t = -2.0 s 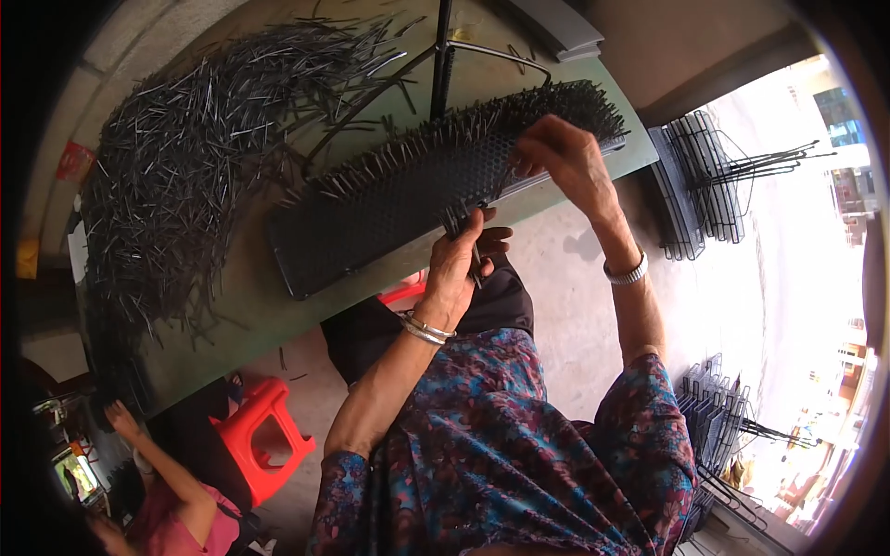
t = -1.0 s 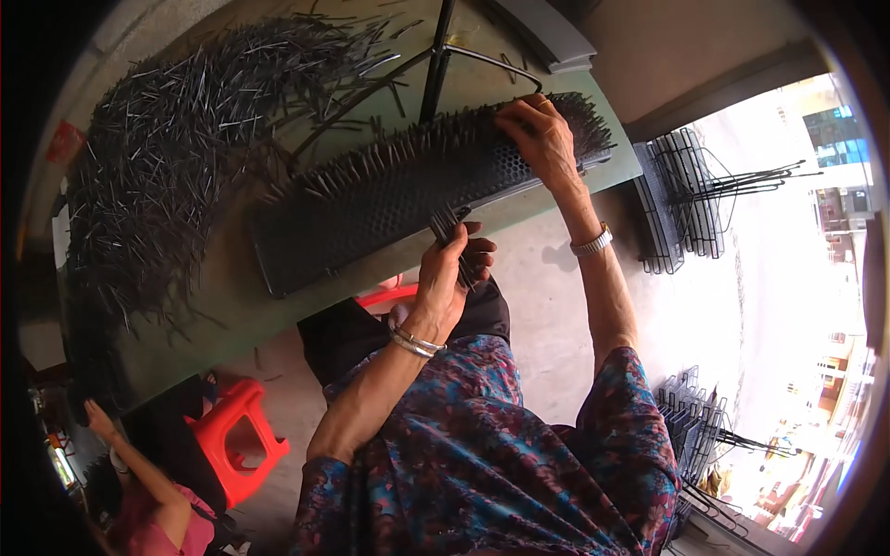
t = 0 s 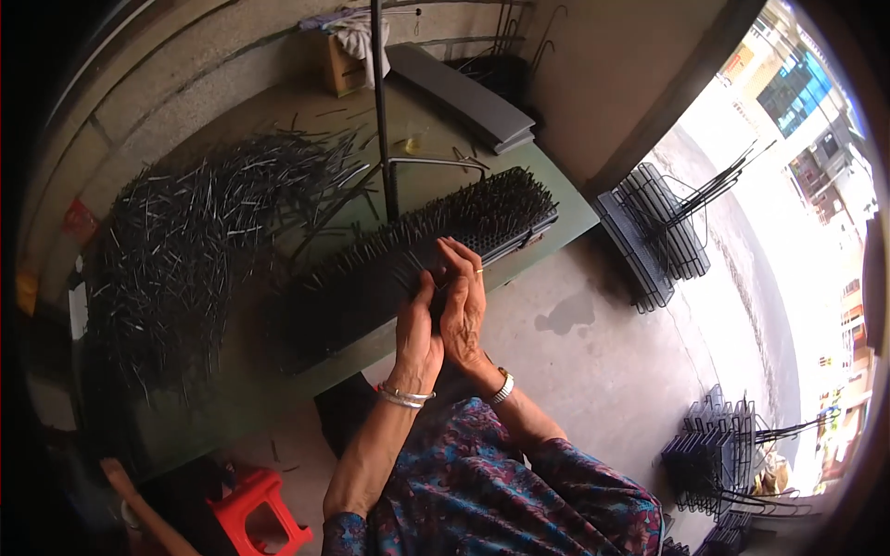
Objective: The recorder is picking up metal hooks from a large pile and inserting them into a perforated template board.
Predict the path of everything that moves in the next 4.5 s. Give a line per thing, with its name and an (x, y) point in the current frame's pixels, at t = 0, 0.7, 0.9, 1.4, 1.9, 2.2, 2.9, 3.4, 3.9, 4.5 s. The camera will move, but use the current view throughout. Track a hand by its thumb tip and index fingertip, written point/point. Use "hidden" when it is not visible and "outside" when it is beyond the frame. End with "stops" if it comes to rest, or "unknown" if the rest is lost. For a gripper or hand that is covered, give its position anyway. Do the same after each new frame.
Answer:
bundle of dark metal hooks: (421, 278) (444, 301) (446, 301) (440, 304) (430, 307) (433, 307) (435, 306) (433, 303) (419, 309) (420, 300)
thin dark metal hook: hidden hidden hidden hidden hidden (453, 319) (453, 315) (455, 309) (488, 221) hidden
left hand: (420, 273)/(439, 268) (460, 297)/(473, 311) (464, 299)/(478, 313) (457, 303)/(473, 313) (446, 303)/(465, 310) (447, 305)/(468, 315) (449, 302)/(469, 314) (450, 303)/(466, 322) (425, 301)/(443, 307) (426, 299)/(445, 302)
right hand: (458, 274)/(442, 245) (465, 283)/(461, 287) (470, 282)/(468, 290) (463, 281)/(461, 284) (458, 281)/(454, 284) (454, 282)/(458, 289) (458, 278)/(460, 284) (465, 277)/(464, 281) (492, 205)/(491, 202) (470, 214)/(467, 207)

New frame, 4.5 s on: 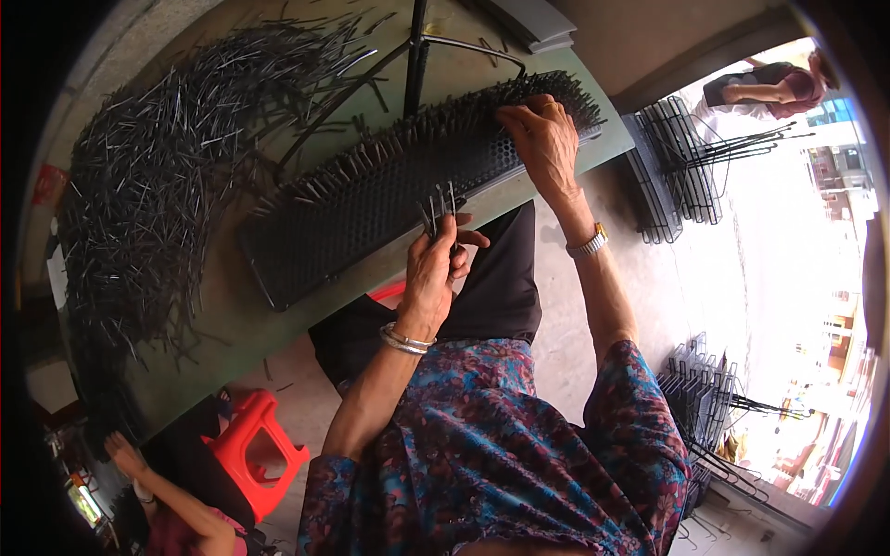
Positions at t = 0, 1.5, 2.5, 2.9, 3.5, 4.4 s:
bundle of dark metal hooks: (441, 215) (461, 228) (438, 228) (438, 224) (445, 224) (451, 220)
left hand: (449, 215)/(470, 220) (480, 226)/(495, 246) (448, 219)/(467, 227) (448, 219)/(470, 225) (456, 222)/(477, 234) (463, 221)/(484, 224)
right hand: (507, 119)/(505, 110) (487, 203)/(487, 207) (551, 120)/(551, 115) (537, 118)/(534, 111) (540, 115)/(538, 109) (505, 158)/(506, 133)

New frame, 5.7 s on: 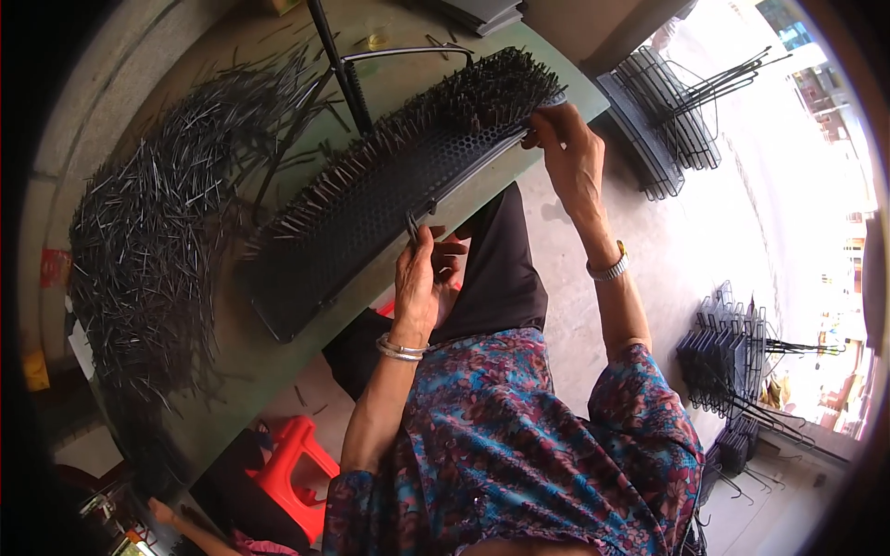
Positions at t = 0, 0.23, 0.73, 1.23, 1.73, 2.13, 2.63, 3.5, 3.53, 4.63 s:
bundle of dark metal hooks: (414, 231) (421, 234) (416, 236) (440, 220) (446, 219) (430, 225) (452, 224) stops
thin dark metal hook: hidden hidden hidden hidden hidden hidden hidden (495, 175) (503, 158) hidden
left hand: (425, 224)/(450, 230) (431, 227)/(455, 233) (424, 231)/(444, 235) (442, 225)/(464, 230) (452, 224)/(478, 233) (438, 222)/(466, 234) (458, 226)/(485, 231) stops
right hand: (534, 122)/(534, 117) (529, 107)/(531, 102) (517, 107)/(520, 104) (499, 116)/(494, 107) (483, 148)/(488, 128) (535, 130)/(538, 124) (527, 111)/(528, 108) (514, 156)/(515, 154) (527, 137)/(530, 132) (511, 117)/(512, 112)

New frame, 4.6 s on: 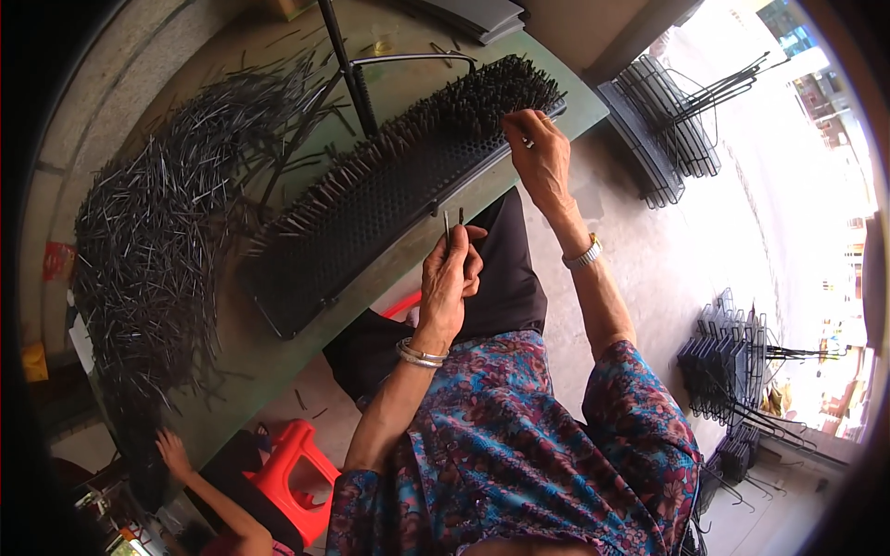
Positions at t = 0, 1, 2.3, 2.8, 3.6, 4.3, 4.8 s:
left hand: (459, 227)/(484, 237) (450, 222)/(479, 239) (455, 224)/(478, 238) (435, 230)/(466, 240) (426, 236)/(459, 251) (418, 240)/(453, 255) (417, 241)/(452, 256)
right hand: (508, 122)/(510, 117) (542, 122)/(548, 118) (502, 178)/(502, 174) (470, 106)/(472, 101) (469, 98)/(467, 94) (468, 102)/(467, 97) (468, 107)/(464, 102)

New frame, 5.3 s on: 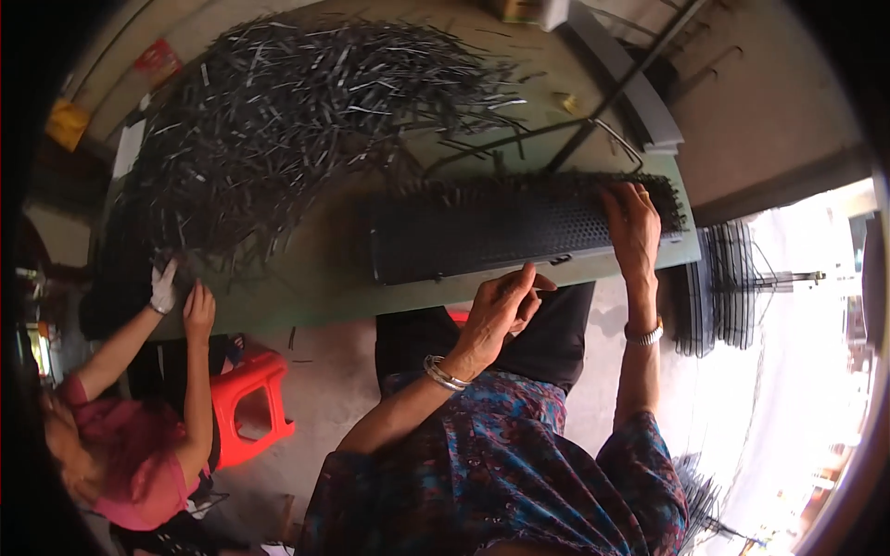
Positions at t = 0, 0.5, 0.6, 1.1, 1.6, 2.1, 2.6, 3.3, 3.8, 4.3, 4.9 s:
handful of dark metal hooks: hidden hidden hidden hidden (344, 70) (344, 76) (355, 86) (368, 88) (356, 119) (347, 131) (337, 127)
left hand: (529, 265)/(549, 291) (328, 215)/(348, 209) (340, 202)/(343, 198) (342, 88)/(316, 91) (324, 78)/(316, 89) (334, 75)/(327, 81) (368, 82)/(367, 88) (347, 70)/(369, 95) (326, 96)/(342, 108) (310, 105)/(358, 109) (317, 105)/(327, 107)
right hand: (608, 194)/(610, 187) (400, 114)/(406, 101) (412, 110)/(418, 99) (404, 66)/(429, 68) (363, 61)/(380, 71) (339, 65)/(380, 69) (338, 79)/(387, 57) (370, 76)/(394, 66) (374, 126)/(365, 101) (373, 138)/(353, 111) (376, 131)/(343, 97)

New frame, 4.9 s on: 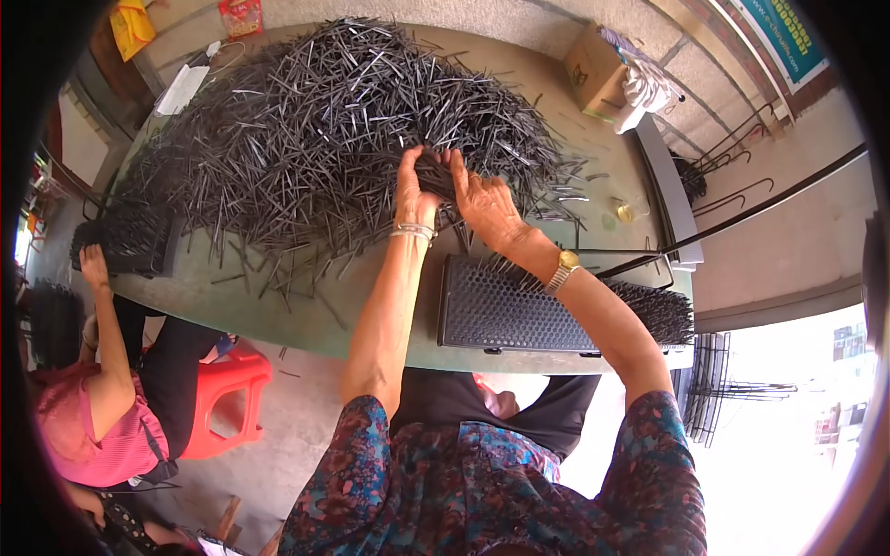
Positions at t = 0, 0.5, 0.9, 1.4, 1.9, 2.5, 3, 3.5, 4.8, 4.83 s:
handful of dark metal hooks: (434, 175) (440, 192) (405, 205) (412, 214) (400, 199) (404, 225) (396, 235) (400, 244) (401, 258) (401, 257)
left hand: (418, 143)/(426, 149) (424, 148)/(431, 151) (402, 164)/(425, 164) (397, 175)/(415, 175) (420, 201)/(406, 183) (430, 224)/(401, 206) (415, 230)/(406, 221) (414, 229)/(411, 231) (393, 231)/(397, 230) (393, 230)/(397, 229)
right hand: (471, 195)/(457, 151) (497, 179)/(506, 176) (413, 195)/(420, 181) (405, 173)/(415, 179) (378, 212)/(415, 153) (396, 200)/(400, 209) (427, 167)/(437, 171) (434, 228)/(470, 228) (462, 216)/(460, 206) (453, 217)/(449, 205)

